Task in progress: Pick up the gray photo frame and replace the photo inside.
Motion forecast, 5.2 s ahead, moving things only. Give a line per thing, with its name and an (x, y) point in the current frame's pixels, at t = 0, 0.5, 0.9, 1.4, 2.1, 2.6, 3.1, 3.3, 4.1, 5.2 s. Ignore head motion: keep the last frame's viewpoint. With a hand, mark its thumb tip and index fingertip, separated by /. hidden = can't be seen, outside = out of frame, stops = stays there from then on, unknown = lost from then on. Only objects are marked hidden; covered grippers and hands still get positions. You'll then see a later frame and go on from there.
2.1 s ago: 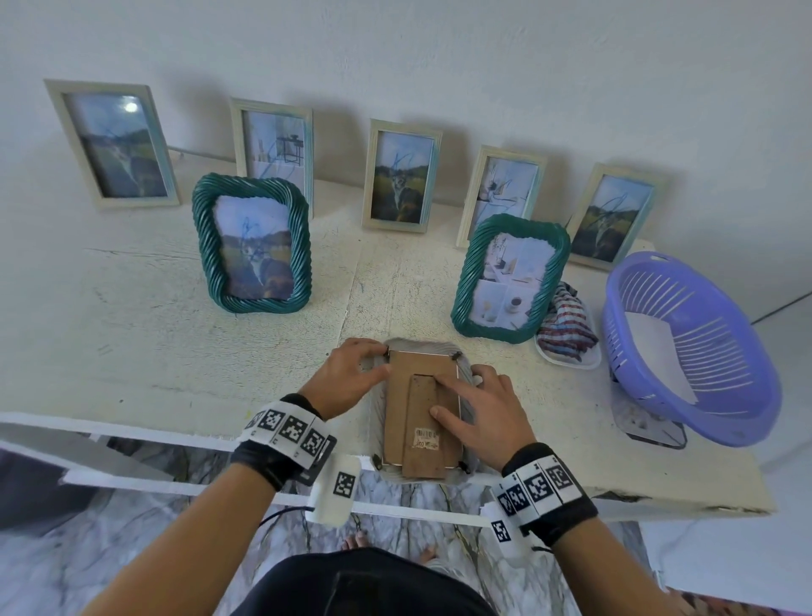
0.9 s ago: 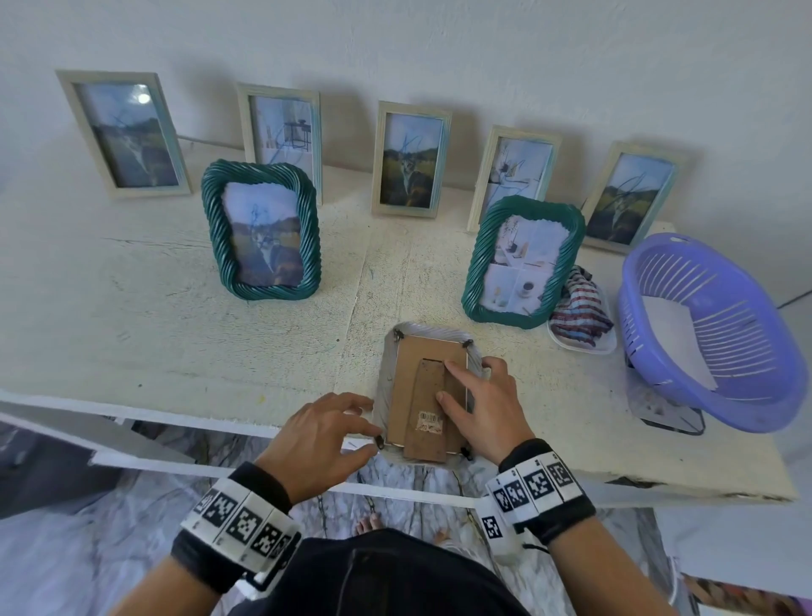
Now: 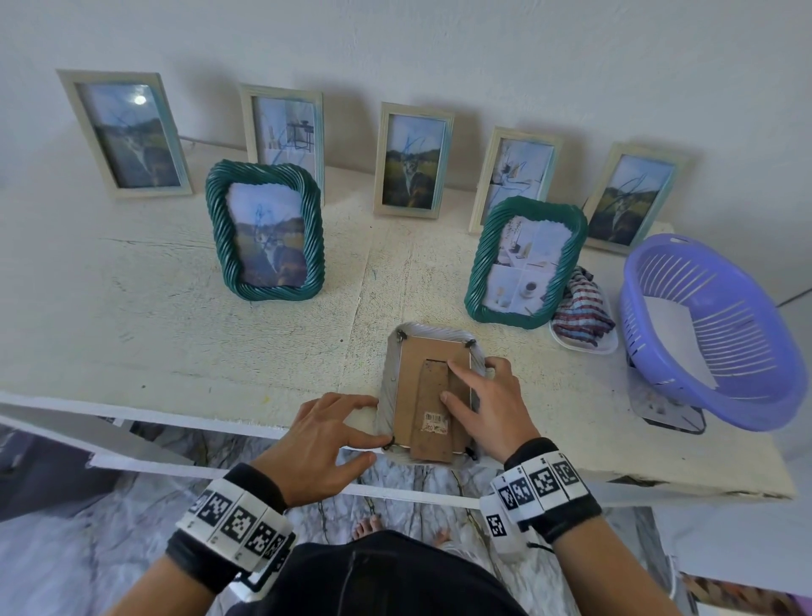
gray rope-pattern photo frame: (429, 395) (430, 395) (430, 396) (427, 381) (495, 394) (443, 382) (443, 381) (442, 381) (437, 383) (434, 384)
striped cloth: (582, 309) (582, 309) (582, 309) (582, 309) (582, 309) (582, 309) (572, 298) (585, 309) (448, 358) (442, 343)
left hand: (374, 454)/(394, 439) (392, 446)/(381, 454) (392, 448)/(383, 458) (386, 370)/(381, 363) (445, 391)/(453, 364) (408, 387)/(409, 362) (408, 386)/(409, 362) (406, 386)/(410, 361) (410, 403)/(417, 333) (410, 402)/(418, 336)
right hand: (444, 395)/(451, 361) (444, 395)/(451, 362) (444, 395)/(450, 362) (443, 383)/(440, 370) (542, 386)/(529, 386) (500, 358)/(507, 360) (579, 302)/(579, 281) (598, 311)/(602, 301) (460, 374)/(443, 367) (454, 360)/(433, 338)

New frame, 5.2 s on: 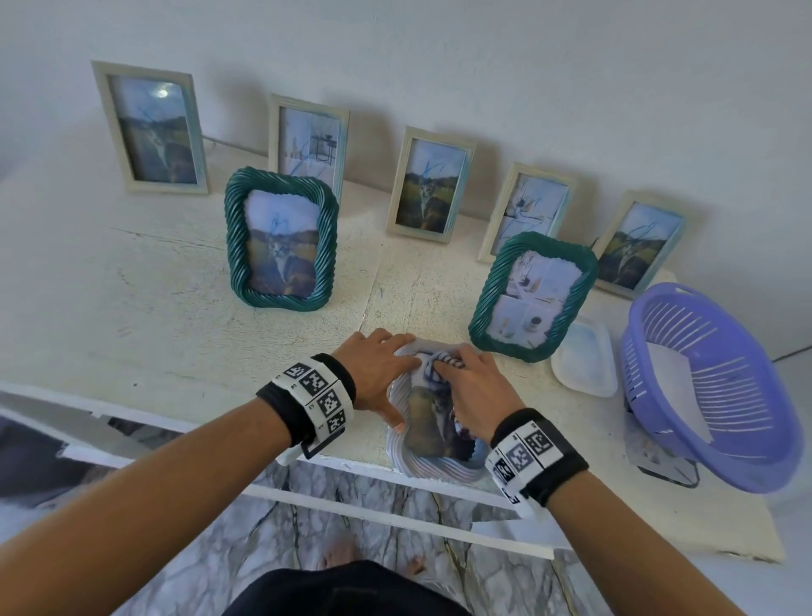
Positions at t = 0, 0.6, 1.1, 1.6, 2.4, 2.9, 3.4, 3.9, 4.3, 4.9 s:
striped cloth: (443, 370) (441, 399) (450, 376) (452, 374) (436, 382) (456, 409) (464, 393) (466, 393) (469, 399) (452, 427)
right hand: (454, 388)/(434, 363) (454, 415)/(423, 395) (465, 394)/(437, 374) (467, 396)/(438, 376) (449, 403)/(422, 386) (471, 425)/(443, 417) (472, 406)/(445, 393) (488, 435)/(464, 418) (498, 433)/(475, 420) (460, 442)/(438, 422)

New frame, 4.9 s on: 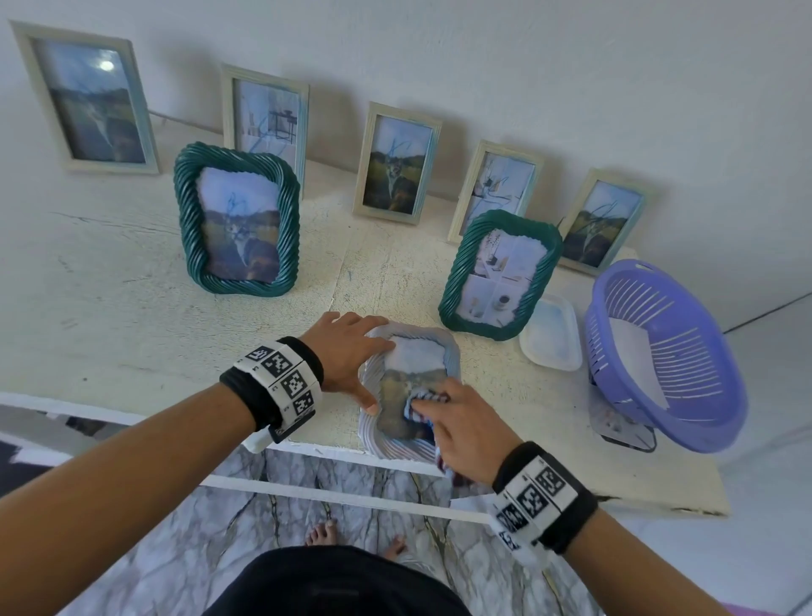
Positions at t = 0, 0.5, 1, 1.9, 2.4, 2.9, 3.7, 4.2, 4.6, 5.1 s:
gray rope-pattern photo frame: (409, 391) (411, 390) (407, 393) (411, 392) (411, 393) (414, 394) (417, 393) (431, 396) (484, 374) (474, 365)
striped cloth: (424, 406) (403, 425) (396, 351) (416, 345) (427, 404) (444, 432) (541, 317) (552, 331) stops
left hand: (380, 411)/(395, 342) (379, 410)/(395, 341) (381, 412)/(391, 326) (380, 410)/(392, 325) (382, 409)/(393, 325) (383, 411)/(395, 326) (392, 409)/(382, 334) (429, 385)/(409, 347) (516, 379)/(452, 324) (508, 363)/(456, 311)
right hand: (431, 420)/(409, 402) (410, 436)/(389, 415) (409, 354)/(392, 341) (429, 356)/(404, 337) (435, 402)/(418, 380) (464, 430)/(433, 423) (543, 333)/(552, 303) (476, 387)/(469, 384) (524, 359)/(498, 351) (517, 368)/(516, 354)

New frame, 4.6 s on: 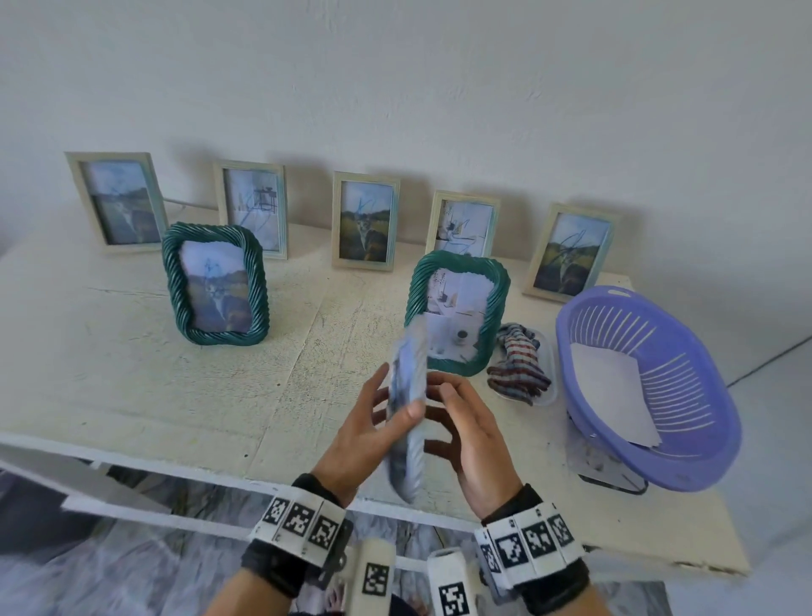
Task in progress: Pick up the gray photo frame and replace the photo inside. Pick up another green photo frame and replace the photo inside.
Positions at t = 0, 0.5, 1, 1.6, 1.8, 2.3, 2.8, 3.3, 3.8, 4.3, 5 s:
gray rope-pattern photo frame: (409, 406) (393, 398) (356, 356) (344, 292) stops
green rope-pattern photo frame: (216, 285) (216, 285) (216, 285) (216, 285) (216, 285) (216, 285) (216, 285) (236, 329) (347, 427) (402, 454) (388, 438)
deer landscape photo: (217, 287) (217, 287) (217, 287) (217, 287) (217, 287) (217, 287) (217, 287) (238, 330) (349, 425) (402, 431) hidden
left hand: (422, 408)/(392, 360) (401, 391)/(387, 347) (293, 317)/(320, 321) (298, 245)/(323, 265) (304, 256)/(327, 268) (293, 311)/(304, 298) (172, 277)/(153, 252) (172, 305)/(177, 281) (335, 421)/(325, 367) (412, 459)/(388, 380) (346, 415)/(341, 415)
right hand: (439, 389)/(420, 383) (437, 399)/(437, 385) (413, 318)/(386, 313) (389, 280)/(381, 273) (387, 294)/(387, 275) (371, 293)/(385, 255) (245, 291)/(264, 261) (280, 308)/(279, 307) (394, 407)/(388, 404) (439, 396)/(413, 402) (437, 419)/(438, 405)

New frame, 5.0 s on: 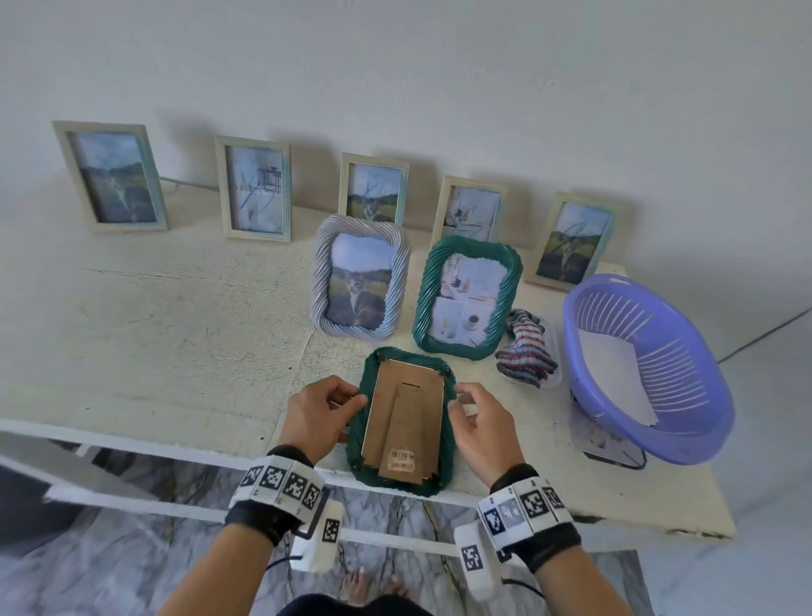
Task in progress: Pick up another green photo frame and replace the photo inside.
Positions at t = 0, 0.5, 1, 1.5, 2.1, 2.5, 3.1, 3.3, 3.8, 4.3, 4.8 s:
brown cardboard frame backing: (403, 420) (400, 427) (402, 428) (401, 428) (399, 427) (398, 426) (399, 428) (397, 428) (397, 427) (395, 422) (443, 420)
left hand: (362, 398)/(357, 398) (358, 408)/(350, 408) (358, 407)/(350, 408) (383, 362)/(364, 364) (387, 435)/(359, 374) (389, 457)/(360, 378) (389, 456)/(363, 386) (363, 438)/(360, 385) (358, 464)/(361, 395) (352, 464)/(364, 410) (350, 461)/(362, 409)
right hand: (453, 401)/(452, 387) (438, 399)/(435, 373) (448, 404)/(439, 382) (412, 434)/(420, 400) (432, 439)/(430, 421) (449, 485)/(423, 486) (433, 469)/(415, 439) (431, 465)/(414, 437) (432, 464)/(414, 437) (374, 445)/(409, 418) (457, 427)/(446, 413)

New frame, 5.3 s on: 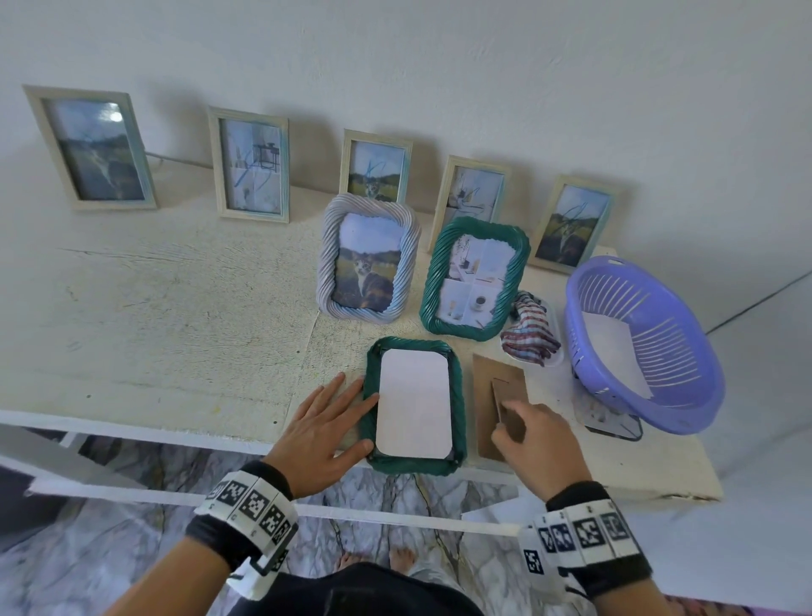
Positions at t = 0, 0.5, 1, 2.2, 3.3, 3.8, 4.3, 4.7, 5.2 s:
brown cardboard frame backing: (500, 406) (504, 426) stops
deer landscape photo: (414, 404) (414, 404) (413, 401) (414, 390) (582, 450) (641, 457) (645, 423) (644, 415) (644, 415)
left hand: (372, 440)/(376, 390) (371, 441)/(377, 391) (372, 440)/(376, 390) (379, 430)/(375, 395) (375, 414)/(380, 381) (572, 382)/(578, 356) (615, 367)/(602, 357) (618, 374)/(603, 364) (614, 386)/(600, 371)
right hand: (498, 425)/(502, 402) (411, 451)/(415, 421) (407, 452)/(408, 436) (406, 433)/(409, 427) (613, 480)/(615, 468) (664, 495)/(666, 492) (657, 471)/(646, 445) (645, 439)/(646, 451) (762, 335)/(749, 324)

